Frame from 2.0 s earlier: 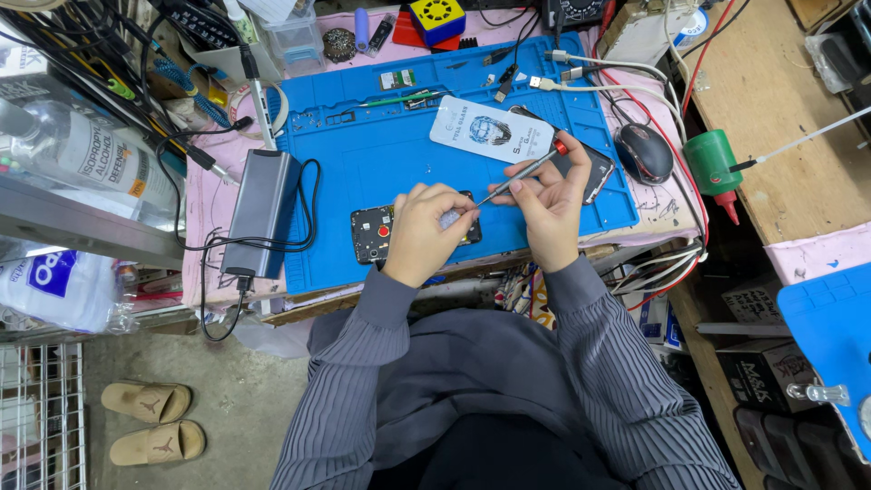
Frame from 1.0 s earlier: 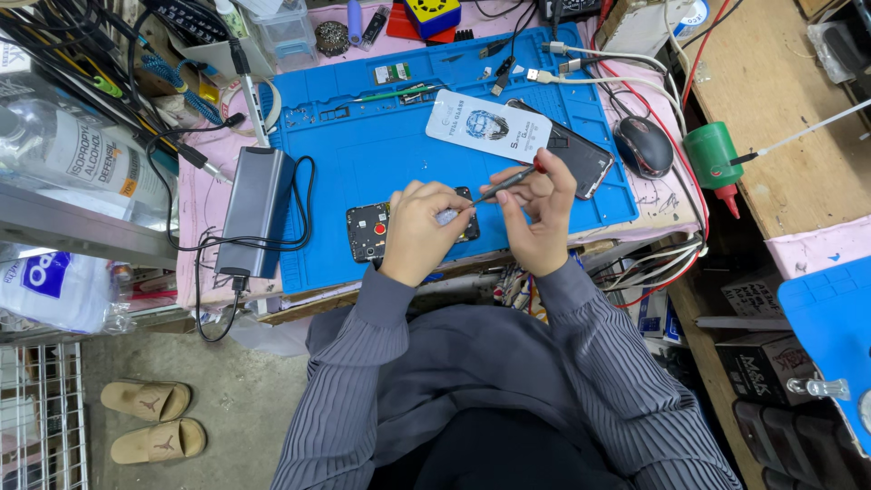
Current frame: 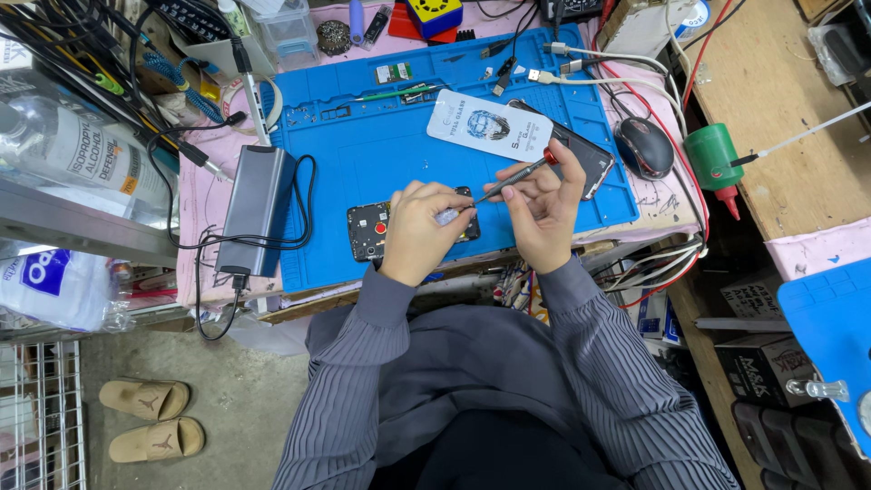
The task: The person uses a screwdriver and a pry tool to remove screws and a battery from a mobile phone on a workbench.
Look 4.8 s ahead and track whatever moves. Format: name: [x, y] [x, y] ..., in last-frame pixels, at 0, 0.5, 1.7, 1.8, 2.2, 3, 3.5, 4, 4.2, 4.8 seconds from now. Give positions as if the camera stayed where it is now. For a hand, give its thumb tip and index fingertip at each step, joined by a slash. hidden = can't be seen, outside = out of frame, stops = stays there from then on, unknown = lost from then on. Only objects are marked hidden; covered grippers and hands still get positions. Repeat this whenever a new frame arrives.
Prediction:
silver precision screwdriver with red cap: [517, 177] [514, 166] [490, 172] [493, 173] [498, 172] [494, 167] [484, 167] [485, 176] [477, 178] [489, 175]
left hand: [472, 215]/[470, 206] [474, 225]/[465, 188] [473, 227]/[452, 172] [473, 227]/[451, 173] [424, 172]/[406, 146] [424, 166]/[418, 167] [426, 166]/[417, 167] [425, 160]/[421, 156] [425, 158]/[421, 155] [433, 163]/[443, 163]
right hand: [510, 191]/[554, 141] [504, 180]/[550, 123] [482, 191]/[494, 144] [479, 185]/[502, 133] [479, 172]/[500, 136] [475, 174]/[500, 128] [482, 184]/[486, 135] [480, 185]/[487, 147] [470, 186]/[476, 156] [484, 192]/[501, 149]

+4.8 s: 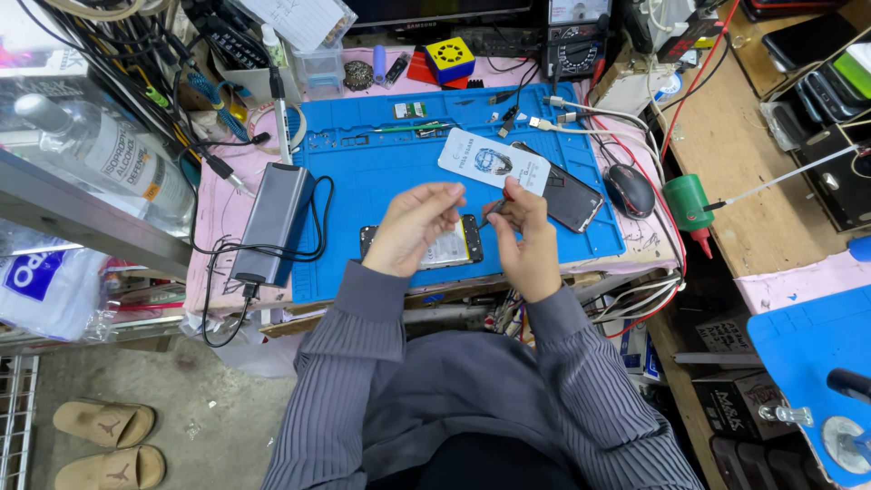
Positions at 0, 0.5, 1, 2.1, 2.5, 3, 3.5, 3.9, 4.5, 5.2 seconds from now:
silver precision screwdriver with red cap: [499, 206] [522, 197] [513, 202] [518, 205] [528, 199] [513, 203] [500, 203] [491, 199] [482, 192] [497, 196]
left hand: [451, 191]/[459, 193] [449, 202]/[457, 205] [443, 200]/[452, 202] [438, 193]/[458, 197] [481, 269]/[476, 244] [481, 289]/[479, 243] [481, 286]/[478, 243] [481, 285]/[477, 243] [431, 200]/[433, 192] [436, 196]/[433, 197]
right hand: [493, 220]/[512, 184] [514, 202]/[566, 175] [503, 208]/[552, 189] [507, 211]/[555, 195] [522, 207]/[556, 168] [506, 215]/[531, 174] [490, 214]/[508, 178] [484, 196]/[491, 165] [479, 205]/[480, 177] [478, 199]/[505, 163]

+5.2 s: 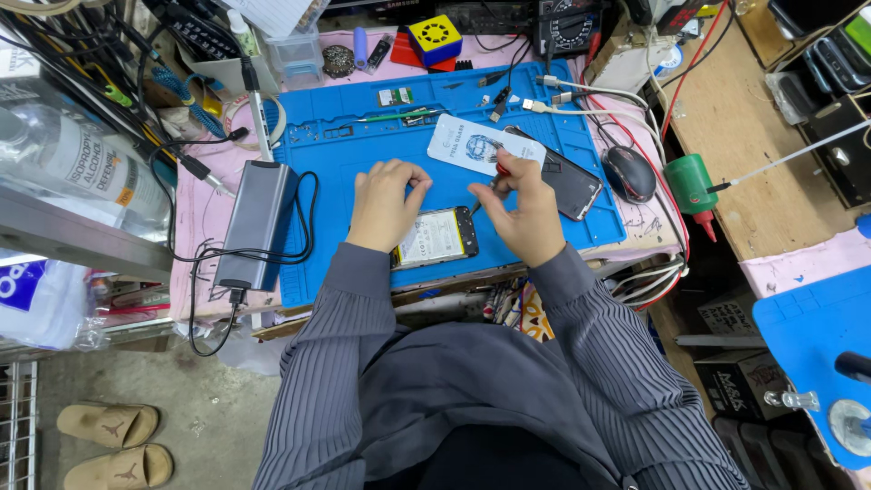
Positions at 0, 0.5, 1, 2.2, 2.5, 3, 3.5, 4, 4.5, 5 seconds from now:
silver precision screwdriver with red cap: [493, 185] [496, 178] [478, 183] [513, 189] [511, 190] [513, 196] [520, 218] [511, 223] [486, 228] [492, 223]
left hand: [429, 187]/[426, 187] [423, 181]/[419, 176] [428, 180]/[411, 163] [436, 206]/[415, 193] [437, 205]/[413, 195] [435, 200]/[418, 192] [474, 235]/[461, 208] [476, 241]/[469, 223] [476, 236]/[467, 221] [460, 212]/[456, 203]
right hand: [473, 189]/[501, 150] [484, 186]/[508, 143] [478, 194]/[481, 157] [502, 197]/[565, 158] [497, 199]/[559, 163] [494, 206]/[558, 176] [507, 231]/[548, 185] [501, 237]/[539, 192] [487, 246]/[502, 208] [471, 232]/[490, 203]

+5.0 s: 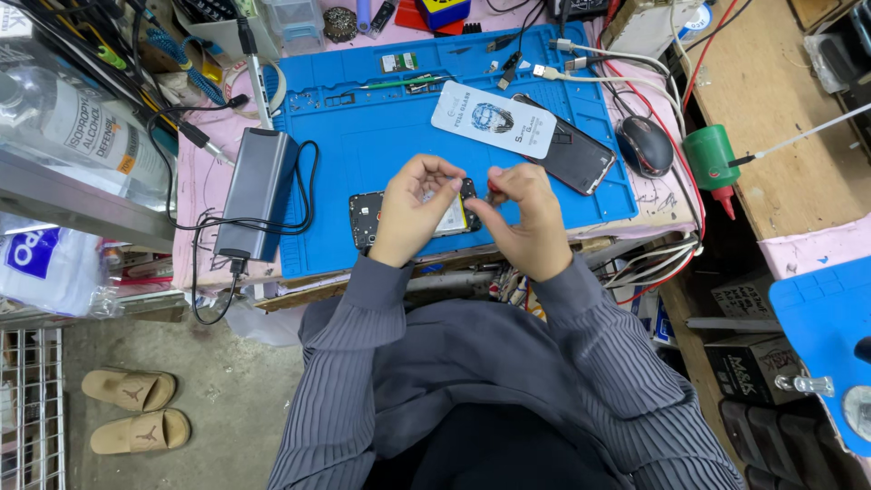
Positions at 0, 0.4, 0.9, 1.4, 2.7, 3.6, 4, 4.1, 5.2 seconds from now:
silver precision screwdriver with red cap: [491, 195] [493, 199] [487, 196] [482, 199] [487, 189] [505, 181] [503, 144] stops
left hand: [460, 185]/[456, 175] [420, 161]/[419, 151] [434, 164]/[434, 158] [430, 162]/[432, 157] [431, 159]/[429, 157] [429, 151]/[415, 134] stops
right hand: [470, 204]/[489, 173] [468, 204]/[487, 181] [462, 212]/[481, 179] [488, 227]/[494, 191] [475, 212]/[491, 172] [492, 200]/[525, 156] [503, 148]/[526, 129] [498, 149]/[518, 129] [497, 148]/[518, 137]

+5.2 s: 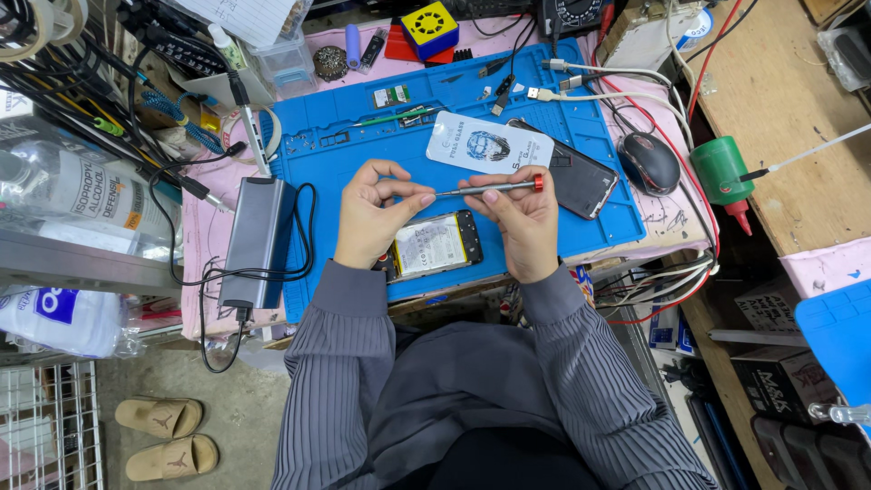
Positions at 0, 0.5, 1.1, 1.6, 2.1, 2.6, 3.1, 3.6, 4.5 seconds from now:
silver precision screwdriver with red cap: [490, 188] [511, 178] [507, 179] [514, 216] [510, 219] [482, 258] [485, 239] [482, 247] [487, 229]
left hand: [428, 197]/[407, 176] [431, 196]/[418, 177] [458, 240]/[449, 211] [456, 239]/[458, 224] [456, 239]/[457, 224] [456, 238]/[456, 224] [452, 238]/[454, 226] [413, 193]/[415, 178] [422, 196]/[416, 195]
right hand: [490, 191]/[511, 178] [509, 181]/[545, 147] [498, 189]/[536, 146] [509, 223]/[539, 181] [505, 228]/[533, 189] [484, 265]/[485, 252] [489, 256]/[497, 230] [483, 260]/[489, 233] [484, 240]/[503, 216]

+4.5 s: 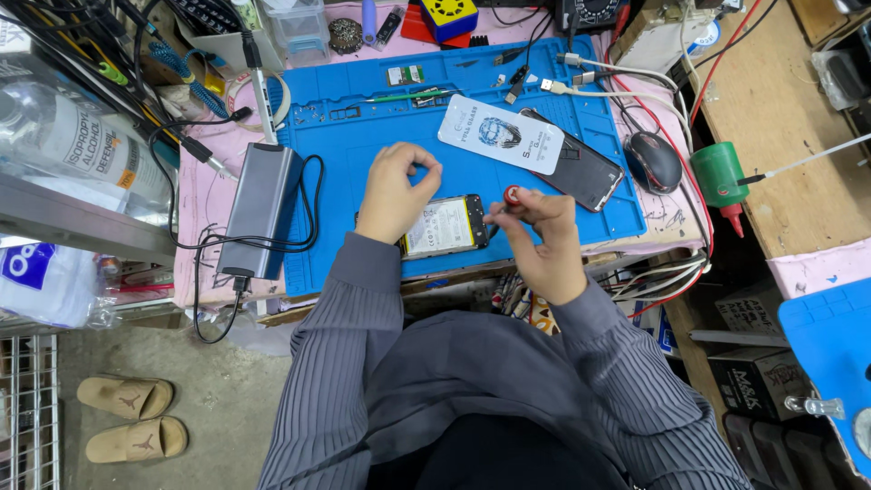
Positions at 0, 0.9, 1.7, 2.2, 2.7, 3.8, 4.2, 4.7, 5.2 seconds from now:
silver precision screwdriver with red cap: [504, 208] [500, 219] [512, 222] [521, 220] [506, 232] [549, 194] [524, 190] [518, 184] [518, 161]
left hand: [436, 173]/[430, 172] [437, 170]/[429, 149] [440, 173]/[433, 151] [432, 157]/[422, 144] [426, 184]/[422, 163] [447, 209]/[446, 165] [450, 208]/[442, 164] [454, 205]/[439, 171] [433, 188]/[417, 158]
right hand: [498, 220]/[521, 196] [497, 236]/[515, 208] [496, 229]/[533, 205] [507, 231]/[542, 211] [496, 239]/[527, 225] [536, 204]/[605, 177] [510, 202]/[576, 175] [504, 197]/[561, 167] [506, 173]/[548, 138]

